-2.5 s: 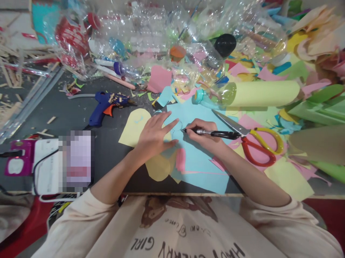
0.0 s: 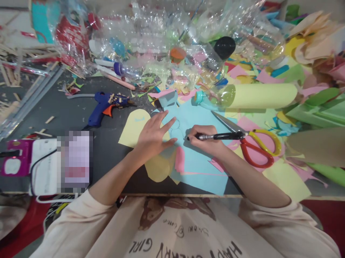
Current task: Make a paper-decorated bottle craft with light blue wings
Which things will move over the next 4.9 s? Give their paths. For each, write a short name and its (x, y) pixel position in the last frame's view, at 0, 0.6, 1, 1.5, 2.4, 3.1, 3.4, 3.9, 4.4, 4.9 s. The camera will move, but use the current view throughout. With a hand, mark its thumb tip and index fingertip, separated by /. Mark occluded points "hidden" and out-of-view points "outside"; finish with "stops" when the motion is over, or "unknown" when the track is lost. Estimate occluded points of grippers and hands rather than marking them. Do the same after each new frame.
black pen: (215, 137) (212, 140) (214, 136) (215, 133) (207, 140) (206, 139) (205, 137) stops
light blue paper strip with wing outline: (174, 133) (174, 133) (174, 133) (179, 144) (179, 152) stops
left hand: (175, 138)/(176, 120) (175, 138)/(175, 120) (174, 137)/(176, 120) (178, 145)/(181, 123) (179, 148)/(182, 128) (178, 146)/(181, 127) (179, 147)/(182, 127) (179, 147)/(181, 126) (179, 147)/(179, 122) (181, 148)/(178, 117)
right hand: (191, 139)/(195, 143) (190, 144)/(195, 148) (189, 140)/(191, 144) (188, 133)/(189, 137) (184, 142)/(187, 148) (183, 142)/(186, 146) (182, 140)/(184, 145) (181, 137)/(182, 141) (181, 135)/(180, 136) (181, 132)/(179, 133)

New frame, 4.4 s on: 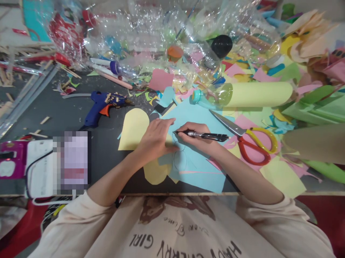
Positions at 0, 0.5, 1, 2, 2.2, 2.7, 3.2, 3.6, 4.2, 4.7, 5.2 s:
black pen: (202, 135) (201, 134) (202, 133) (212, 134) (212, 134) (212, 135) (212, 136) (213, 135) (213, 127) stops
left hand: (177, 146)/(176, 121) (179, 147)/(176, 117) (179, 146)/(176, 115) (175, 145)/(179, 127) (175, 144)/(179, 127) (175, 144)/(179, 126) (175, 144)/(179, 127) (175, 144)/(179, 127) (176, 145)/(180, 129) stops
right hand: (179, 134)/(178, 136) (179, 131)/(177, 132) (181, 128)/(179, 129) (189, 136)/(191, 140) (189, 137)/(191, 141) (189, 137)/(191, 141) (189, 135)/(191, 139) (190, 133)/(191, 137) (187, 124)/(187, 127) (186, 124)/(187, 128) (188, 124)/(191, 130)

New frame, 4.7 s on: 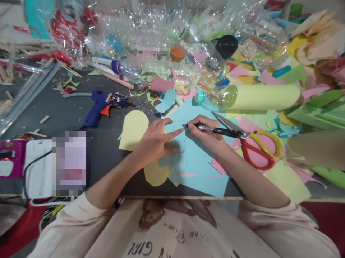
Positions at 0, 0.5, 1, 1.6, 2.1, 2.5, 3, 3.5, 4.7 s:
black pen: (215, 130) (216, 131) (220, 130) (219, 130) (223, 129) (209, 140) (198, 148) (212, 147) (170, 162)
light blue paper strip with wing outline: (180, 151) (180, 151) (180, 152) (179, 152) (180, 152) (181, 152) (180, 154) (175, 152) (146, 120)
left hand: (177, 148)/(182, 131) (177, 147)/(183, 130) (177, 148)/(182, 130) (179, 148)/(182, 130) (178, 146)/(182, 128) (179, 145)/(186, 126) (174, 135)/(177, 124) (182, 144)/(178, 138) (160, 120)/(162, 127)
right hand: (188, 126)/(189, 130) (190, 126)/(193, 132) (192, 129)/(195, 134) (193, 130)/(196, 134) (193, 127)/(192, 131) (185, 128)/(183, 126) (180, 141)/(180, 138) (186, 135)/(192, 134) (252, 149)/(247, 134)

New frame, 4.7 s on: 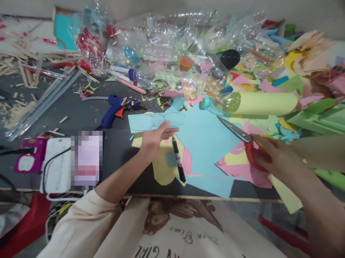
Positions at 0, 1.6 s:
scissors with red and yellow handles: (251, 142) (206, 156)
right hand: (255, 152)/(250, 137) (205, 156)/(197, 169)

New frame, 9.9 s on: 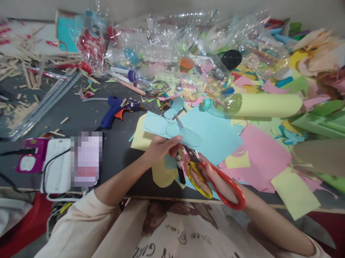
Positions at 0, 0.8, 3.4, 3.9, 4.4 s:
light blue paper strip with wing outline: (171, 130) (172, 132) (171, 133) (171, 135) (173, 138)
scissors with red and yellow handles: (202, 165) (202, 164) (209, 167) stops
left hand: (185, 136)/(178, 151) (186, 139)/(179, 154) (177, 131)/(175, 139) (175, 128)/(169, 137) (176, 131)/(167, 142)
right hand: (201, 162)/(189, 172) (203, 162)/(194, 175) (206, 173)/(203, 178) (211, 173)/(202, 179) (209, 168)/(199, 179)

